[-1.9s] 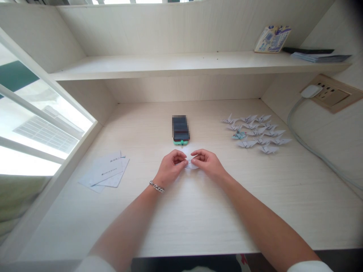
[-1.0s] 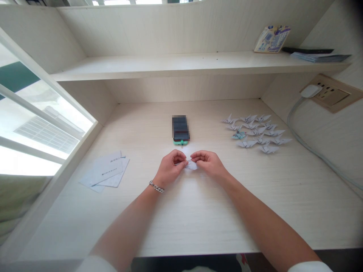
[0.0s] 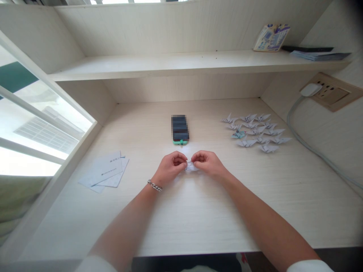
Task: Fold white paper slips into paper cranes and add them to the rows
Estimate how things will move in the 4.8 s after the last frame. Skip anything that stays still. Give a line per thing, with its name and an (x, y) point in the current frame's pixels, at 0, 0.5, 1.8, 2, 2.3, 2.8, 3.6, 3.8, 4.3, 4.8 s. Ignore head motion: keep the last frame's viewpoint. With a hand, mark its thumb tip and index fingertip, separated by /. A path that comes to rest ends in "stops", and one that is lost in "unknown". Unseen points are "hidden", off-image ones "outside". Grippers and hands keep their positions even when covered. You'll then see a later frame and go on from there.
partly folded white paper slip: (190, 165) (189, 159) (186, 158) (188, 160) (189, 163) (190, 164) (189, 163) stops
left hand: (187, 165)/(188, 162) (183, 160)/(185, 156) (182, 156)/(182, 152) (187, 161)/(188, 158) (188, 162)/(188, 160) (188, 163)/(189, 162) (188, 162)/(187, 157) (188, 162)/(187, 158) (185, 162)/(187, 157) (186, 160)/(183, 157)
right hand: (195, 165)/(192, 161) (200, 154)/(198, 150) (191, 158)/(189, 159) (191, 160)/(187, 162) stops

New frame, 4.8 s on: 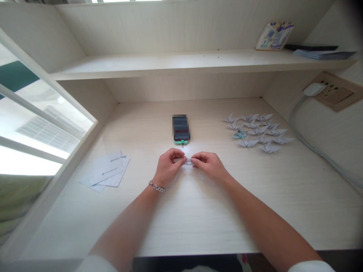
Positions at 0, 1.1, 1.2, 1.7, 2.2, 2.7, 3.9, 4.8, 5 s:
left hand: (187, 160)/(184, 157) (186, 163)/(187, 157) (185, 163)/(187, 157) (188, 165)/(188, 162) (187, 165)/(187, 161) (186, 165)/(188, 162) (187, 165)/(188, 161) (183, 157)/(182, 149) (189, 161)/(185, 152)
right hand: (192, 161)/(190, 161) (193, 163)/(191, 165) (194, 163)/(192, 165) (194, 165)/(190, 168) (198, 166)/(189, 166) (194, 165)/(191, 167) (196, 166)/(192, 167) (195, 157)/(194, 159) (193, 157)/(192, 159)

